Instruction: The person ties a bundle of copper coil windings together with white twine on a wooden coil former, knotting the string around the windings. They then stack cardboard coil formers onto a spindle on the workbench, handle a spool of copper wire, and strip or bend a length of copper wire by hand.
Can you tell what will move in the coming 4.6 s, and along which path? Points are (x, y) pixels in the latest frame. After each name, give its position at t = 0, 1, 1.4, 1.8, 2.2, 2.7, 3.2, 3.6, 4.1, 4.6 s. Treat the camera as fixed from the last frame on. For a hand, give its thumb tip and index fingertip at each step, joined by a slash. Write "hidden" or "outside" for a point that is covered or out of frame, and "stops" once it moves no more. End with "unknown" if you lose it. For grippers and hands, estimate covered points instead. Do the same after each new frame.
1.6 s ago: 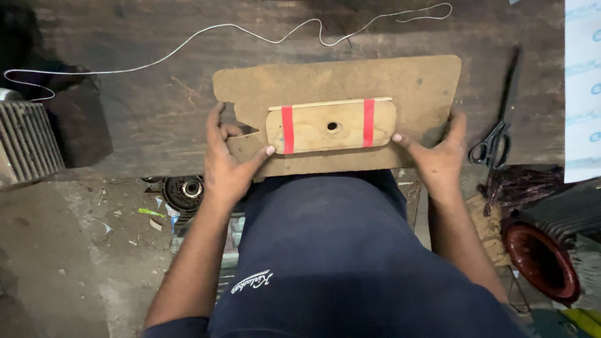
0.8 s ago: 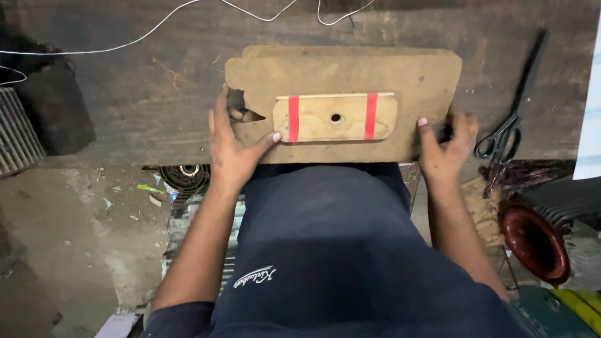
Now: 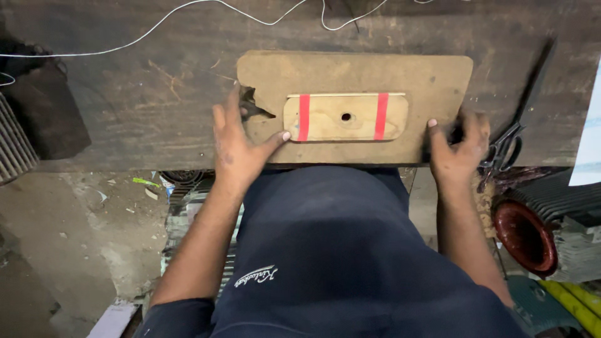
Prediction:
stack of brown coil formers with red-taped wooden block: (349, 111) (348, 111) (348, 111) (344, 109) (332, 98) (323, 100) (312, 133) (313, 137) (326, 152) (570, 200)
left hand: (287, 137)/(237, 82) (287, 138)/(237, 83) (287, 138)/(238, 83) (272, 132)/(197, 101) (322, 148)/(260, 168) (329, 131)/(290, 143) (318, 148)/(287, 159) (319, 151)/(286, 158) (335, 171)/(287, 166) (520, 233)/(547, 193)
right hand: (434, 125)/(455, 109) (431, 124)/(453, 110) (433, 123)/(458, 110) (378, 91)/(400, 37) (331, 64)/(318, 13) (318, 74)/(305, 26) (314, 123)/(297, 73) (318, 137)/(304, 89) (342, 148)/(329, 82) (534, 233)/(599, 224)

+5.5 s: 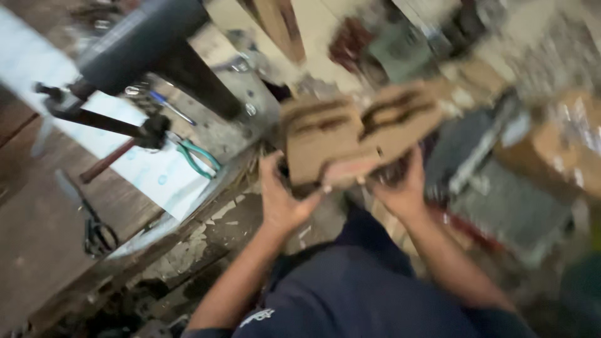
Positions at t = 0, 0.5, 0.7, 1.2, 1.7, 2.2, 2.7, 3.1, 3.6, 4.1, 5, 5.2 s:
stack of brown coil formers with red-taped wooden block: (362, 131) (384, 141) (409, 132) outside outside outside (263, 17) (243, 29) (201, 5) (202, 11) (201, 18) (193, 15)
left hand: (327, 187)/(283, 153) (349, 165)/(304, 145) (362, 151)/(327, 135) (355, 36)/(328, 28) (348, 14)/(295, 39) outside (276, 18)/(261, 35) (265, 15)/(252, 32) (277, 23)/(260, 70) (280, 23)/(258, 70) (273, 35)/(261, 8) (272, 29)/(256, 4)
right hand: (362, 179)/(399, 133) (392, 144)/(394, 114) (418, 121)/(423, 97) outside outside outside outside outside outside (249, 2)/outside (245, 6)/outside (237, 7)/outside

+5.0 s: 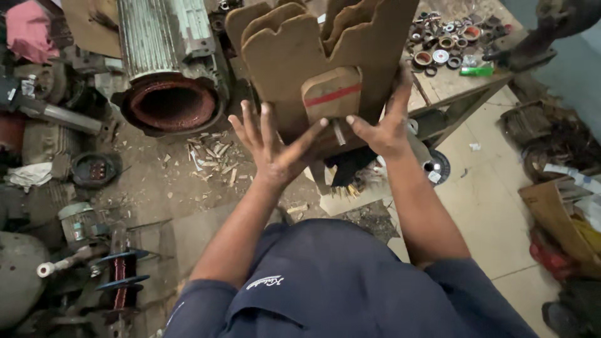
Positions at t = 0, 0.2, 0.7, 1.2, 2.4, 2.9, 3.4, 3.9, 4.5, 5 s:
stack of brown coil formers with red-taped wooden block: (324, 75) (330, 71) (379, 59) (389, 103) (353, 75) (359, 77) (371, 85) (380, 74) (361, 81) (362, 76)
metal washer: hidden hidden hidden hidden (370, 149) (359, 135) hidden hidden hidden hidden
steel hex nut: (305, 126) (305, 126) (305, 126) (305, 126) (305, 126) (305, 126) (305, 126) (316, 133) (342, 150) (341, 144)
left hand: (320, 135)/(322, 120) (329, 139)/(327, 118) (335, 132)/(351, 124) (396, 141)/(386, 119) (329, 138)/(338, 121) (332, 140)/(338, 124) (343, 136)/(359, 131) (333, 138)/(349, 135) (326, 143)/(338, 133) (321, 141)/(340, 132)
right hand: (347, 119)/(400, 61) (354, 116)/(410, 63) (328, 198)/(325, 175) (322, 139)/(335, 121) (368, 157)/(379, 154) (360, 139)/(367, 132) (316, 160)/(320, 137) (331, 147)/(334, 136) (358, 163)/(364, 156) (354, 160)/(350, 152)

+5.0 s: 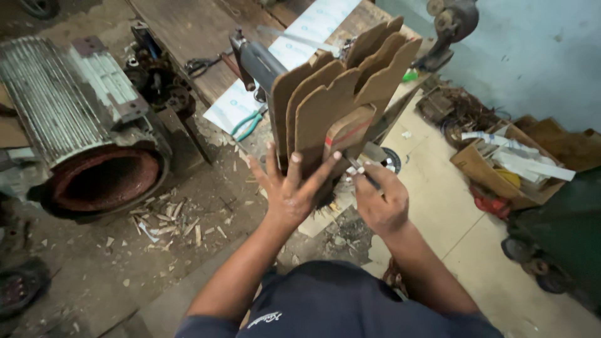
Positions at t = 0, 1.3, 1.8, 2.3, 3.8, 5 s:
steel hex nut: (359, 168) (360, 167) (359, 169) (356, 164) (346, 155) (348, 153)
left hand: (317, 170)/(337, 158) (328, 171)/(335, 155) (330, 171)/(336, 156) (327, 170)/(335, 153) (337, 170)/(337, 152) (324, 165)/(339, 152)
right hand: (358, 179)/(356, 173) (356, 171)/(362, 171) (360, 193)/(373, 171) (353, 196)/(364, 170) (347, 152)/(358, 146) (349, 159)/(356, 154)

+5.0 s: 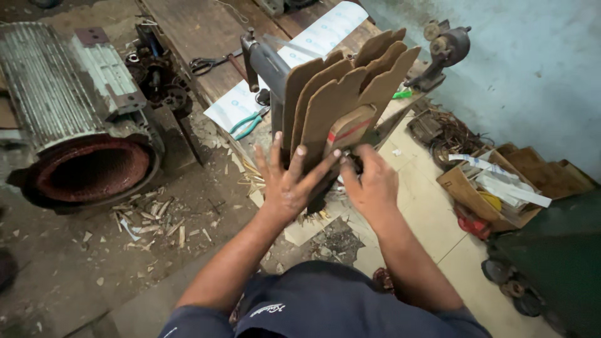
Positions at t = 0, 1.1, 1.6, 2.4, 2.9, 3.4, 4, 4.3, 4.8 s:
stack of brown coil formers with red-taped wooden block: (343, 108) (350, 130) (328, 120) (340, 103) stops
steel wrench: hidden (304, 135) (304, 135) hidden hidden (311, 215) (298, 182) (295, 161) (289, 71)
left hand: (321, 166)/(337, 154) (404, 34)/(429, 35) (419, 63)/(449, 93) (239, 48)/(261, 61) (244, 57)/(264, 61) (245, 65)/(263, 75) (245, 60)/(261, 76) (243, 61)/(265, 68) (240, 64)/(259, 69)
right hand: (345, 162)/(352, 158) (379, 179)/(373, 186) (389, 177)/(376, 192) (316, 140)/(328, 135) (361, 181)/(372, 177) (275, 264)/(291, 255) (270, 225)/(279, 223) (252, 211)/(280, 210) (252, 155)/(293, 146)

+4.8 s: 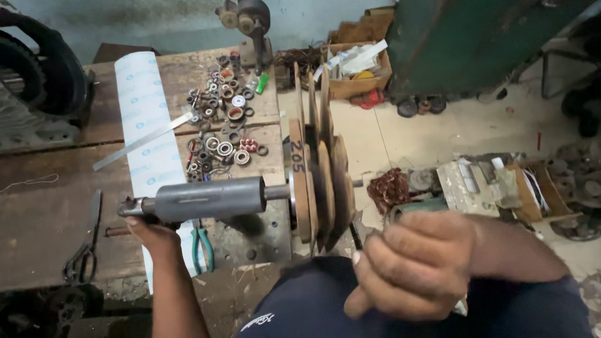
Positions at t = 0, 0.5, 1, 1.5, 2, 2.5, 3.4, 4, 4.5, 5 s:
steel wrench: (357, 237) (344, 57) (340, 108) (334, 117) hidden hidden hidden hidden hidden (248, 220)
left hand: (123, 221)/(140, 199) (115, 229)/(136, 207) (113, 232)/(143, 209) (114, 235)/(141, 211) (122, 235)/(148, 211) (114, 226)/(144, 203) (123, 207)/(147, 199) (141, 204)/(169, 200) (153, 214)/(180, 196) (206, 293)/(205, 270)
right hand: (342, 300)/(360, 250) (342, 121)/(334, 93) (327, 70)/(324, 94) (326, 91)/(319, 116) (322, 128)/(313, 138) (325, 129)/(316, 133) (285, 150)/(282, 148) (308, 171)/(308, 166) (333, 250)/(338, 245) outside

